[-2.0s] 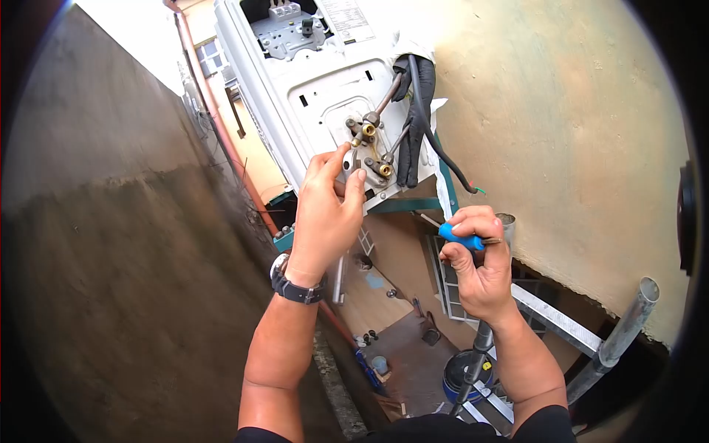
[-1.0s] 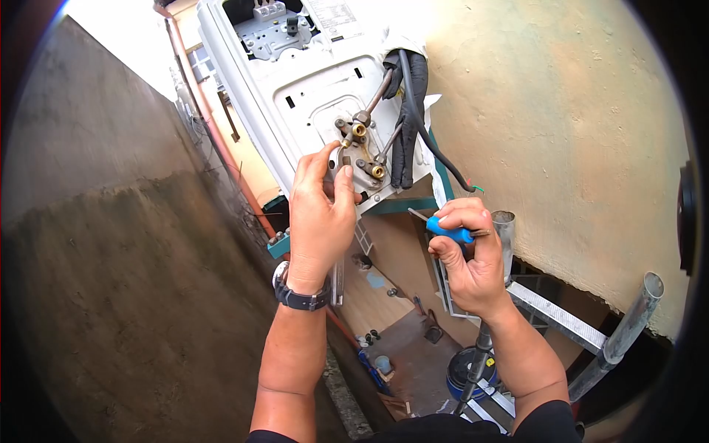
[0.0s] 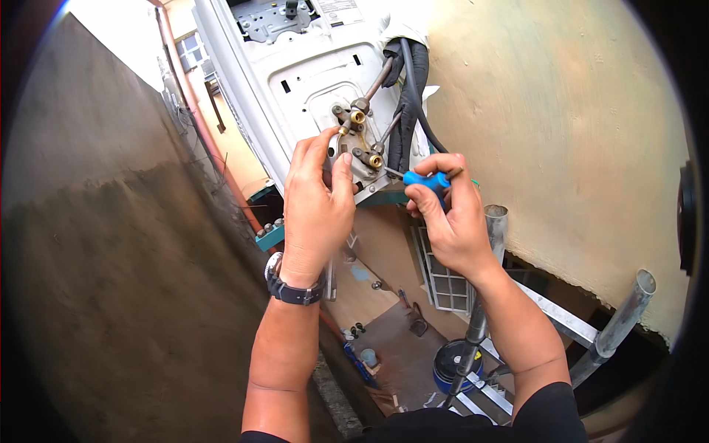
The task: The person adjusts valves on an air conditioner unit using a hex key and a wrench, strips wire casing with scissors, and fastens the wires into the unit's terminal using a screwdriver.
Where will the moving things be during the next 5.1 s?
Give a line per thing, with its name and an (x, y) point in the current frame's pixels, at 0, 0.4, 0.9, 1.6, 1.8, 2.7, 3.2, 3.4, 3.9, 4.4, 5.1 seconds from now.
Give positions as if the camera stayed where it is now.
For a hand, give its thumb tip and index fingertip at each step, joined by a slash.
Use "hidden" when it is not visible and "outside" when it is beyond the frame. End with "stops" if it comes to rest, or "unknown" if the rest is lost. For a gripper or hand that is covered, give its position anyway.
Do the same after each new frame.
blue Y-shaped hex key: (427, 182) (412, 169) (415, 189) (397, 160) (402, 151) (394, 163) stops
right hand: (411, 187)/(422, 175) (397, 177)/(407, 158) (380, 204)/(399, 183) (381, 111)/(381, 151) (359, 126)/(375, 156) (372, 175)/(381, 157) (366, 172)/(380, 161) stops

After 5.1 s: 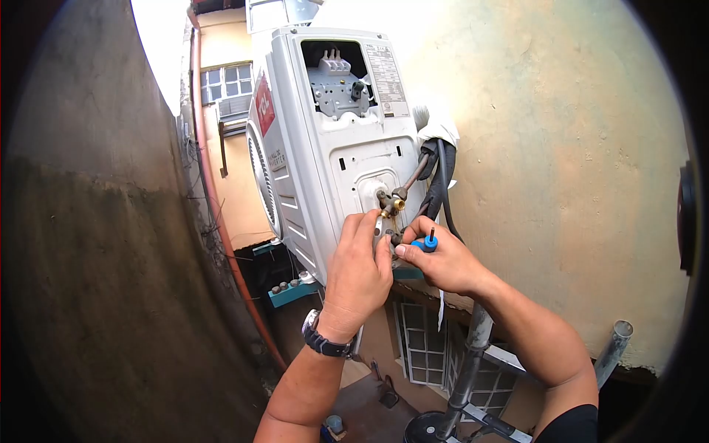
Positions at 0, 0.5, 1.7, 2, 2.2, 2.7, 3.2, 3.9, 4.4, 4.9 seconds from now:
silver adjustable wrench: (361, 321) hidden (361, 324) (361, 324) (360, 325) (360, 324) (345, 421) outside outside outside
right hand: (397, 249)/(408, 245) (397, 249)/(409, 246) (398, 250)/(409, 245) (398, 249)/(409, 244) (398, 250)/(408, 246) (397, 250)/(408, 244) (418, 269)/(430, 246) (430, 245)/(436, 234) (442, 270)/(451, 262) (417, 290)/(428, 291)

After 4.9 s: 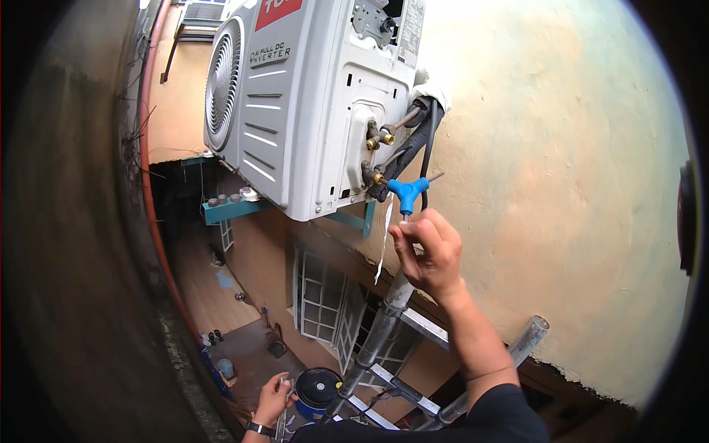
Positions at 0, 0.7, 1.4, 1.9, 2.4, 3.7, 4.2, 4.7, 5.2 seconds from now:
blue Y-shaped hex key: (407, 192) (409, 190) (408, 192) (405, 193) (444, 199) (415, 152) (418, 146) (418, 147) (424, 149)
silver adjustable wrench: (285, 408) (291, 412) (296, 409) (302, 410) (293, 397) (295, 403) (290, 411) (295, 408) (298, 412)
left hand: (288, 383)/(289, 375) (299, 388)/(299, 381) (303, 386)/(304, 379) (313, 384)/(315, 379) (300, 369)/(303, 364) (302, 374)/(307, 373) (294, 383)/(299, 381) (302, 380)/(307, 378) (307, 386)/(310, 384)
right hand: (392, 228)/(405, 231) (402, 220)/(411, 224) (412, 215)/(423, 214) (430, 176)/(416, 177) (436, 176)/(443, 179) (394, 160)/(402, 142) (434, 171)/(437, 155) (414, 183)/(418, 179) (405, 183)/(415, 186)

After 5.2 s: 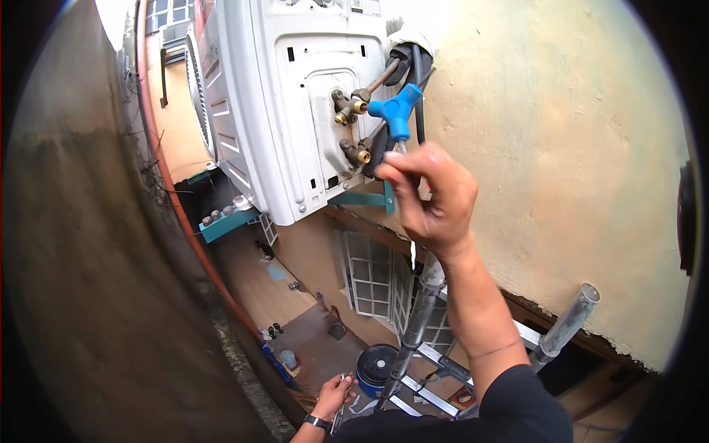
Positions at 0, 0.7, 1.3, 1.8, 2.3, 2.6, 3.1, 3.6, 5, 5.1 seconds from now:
silver adjustable wrench: (340, 406) (341, 408) (340, 407) (344, 406) (337, 410) (341, 407) (338, 410) (338, 403) (433, 413) (437, 421)
left hand: (348, 379)/(352, 376) (349, 380)/(353, 377) (349, 379)/(353, 378) (355, 378)/(358, 376) (345, 383)/(349, 381) (350, 380)/(355, 378) (347, 382)/(352, 380) (343, 376)/(349, 375) (292, 293)/(291, 278) (224, 250)/(215, 231)
right hand: (382, 160)/(397, 161) (432, 127)/(430, 119) (416, 159)/(426, 127) (412, 66)/(392, 47) (436, 105)/(438, 99) (377, 136)/(393, 128) (388, 117)/(403, 97) (383, 109)/(384, 121) (427, 398)/(431, 394) (431, 403)/(433, 401)

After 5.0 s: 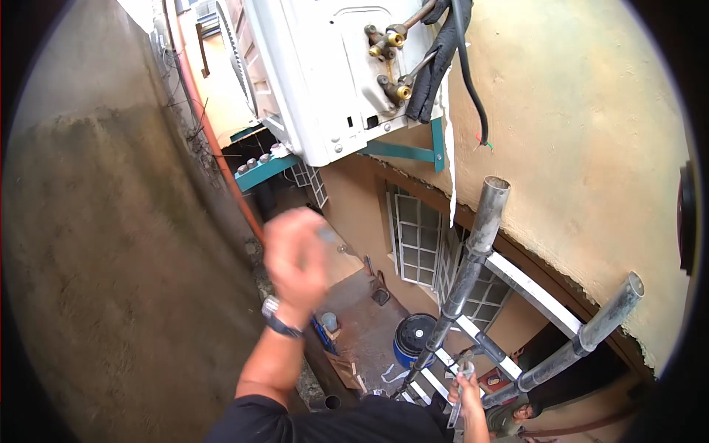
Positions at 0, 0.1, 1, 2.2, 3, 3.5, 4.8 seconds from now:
blue Y-shaped hex key: hidden hidden (347, 328) (250, 190) (234, 277) (332, 352) (346, 350)
silver adjustable wrench: (460, 393) (461, 403) hidden (233, 165) (235, 279) (339, 363) (357, 359)
metal valve cap: (264, 158) (264, 158) hidden hidden (378, 38) (396, 40) (396, 40)
metal valve cap: (251, 164) (251, 164) hidden hidden hidden hidden (349, 312)
left hand: (324, 242)/(323, 225) (253, 194)/(243, 173) (329, 331)/(350, 327) (247, 163)/(249, 158) (227, 250)/(233, 242) (331, 334)/(342, 335) (349, 331)/(367, 317)
right hand: (457, 375)/(461, 372) (460, 382)/(462, 380) (345, 348)/(340, 329) (251, 157)/(252, 150) (392, 46)/(386, 30) (408, 34)/(410, 44) (354, 309)/(346, 302)

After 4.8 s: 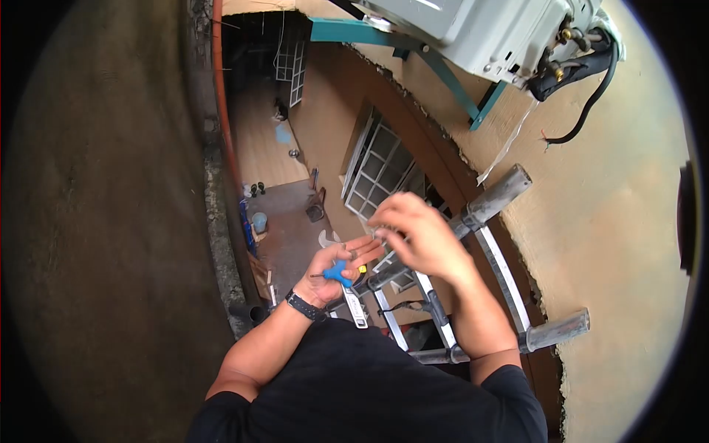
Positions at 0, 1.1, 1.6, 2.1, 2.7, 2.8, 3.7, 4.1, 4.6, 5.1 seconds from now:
blue Y-shaped hex key: (336, 272) (333, 269) (331, 272) (335, 277) (342, 280) (343, 281) (346, 279) (360, 266) (367, 270) (352, 280)
silver adjustable wrench: (346, 286) (340, 284) (337, 286) (342, 290) (347, 296) (349, 296) (351, 293) (368, 281) (373, 285) (355, 296)
metal valve cap: (377, 234) hidden (534, 67) (528, 75) (525, 75) (523, 76) (531, 76) (532, 75) (532, 75) hidden
small metal valve cap: hidden hidden hidden hidden hidden hidden hidden hidden (393, 249) (571, 24)
left hand: (348, 253)/(368, 241) (347, 255)/(358, 247) (342, 257)/(350, 249) (348, 262)/(357, 254) (353, 266)/(363, 258) (355, 266)/(364, 259) (358, 266)/(366, 258) (375, 245)/(388, 235) (384, 252)/(396, 245) (365, 267)/(375, 258)
right hand: (387, 232)/(380, 221) (499, 157)/(512, 145) (563, 84)/(574, 75) (559, 73)/(570, 82) (565, 90)/(576, 93) (553, 90)/(567, 90) (566, 81)/(576, 83) (405, 226)/(404, 211) (401, 254)/(401, 241) (579, 48)/(581, 35)

